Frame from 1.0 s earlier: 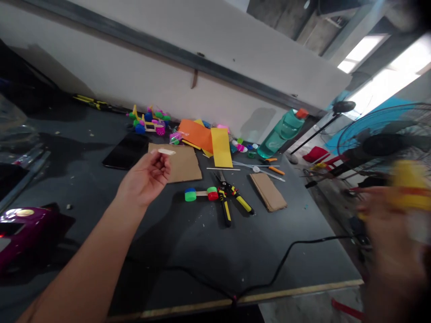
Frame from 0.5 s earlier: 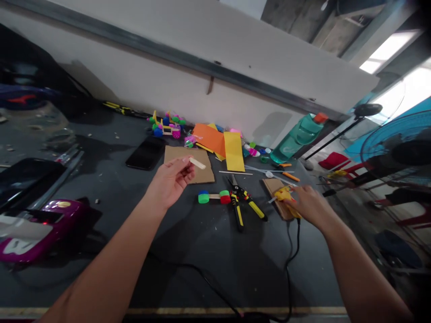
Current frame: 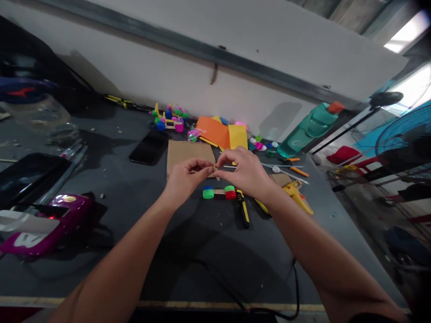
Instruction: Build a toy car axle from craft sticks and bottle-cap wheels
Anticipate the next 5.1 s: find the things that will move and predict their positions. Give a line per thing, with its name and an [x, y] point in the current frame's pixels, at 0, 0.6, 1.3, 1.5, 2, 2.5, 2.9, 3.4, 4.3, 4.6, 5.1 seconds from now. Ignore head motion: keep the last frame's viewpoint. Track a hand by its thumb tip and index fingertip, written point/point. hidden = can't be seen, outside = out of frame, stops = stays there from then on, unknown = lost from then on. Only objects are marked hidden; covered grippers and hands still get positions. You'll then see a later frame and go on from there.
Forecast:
short wooden craft stick piece: [217, 171] [220, 176] [217, 189] stops
left hand: [214, 169]/[213, 167] [213, 171]/[210, 162] [212, 198]/[213, 188] [212, 198]/[212, 189] stops
right hand: [215, 172]/[218, 168] [222, 174]/[217, 168] [220, 187]/[218, 184] [218, 188]/[217, 184] [218, 189]/[217, 187] [218, 189]/[216, 187] [218, 189]/[216, 187] [219, 188]/[216, 187] [219, 191]/[215, 182] [221, 190]/[217, 178] [220, 188]/[215, 186]

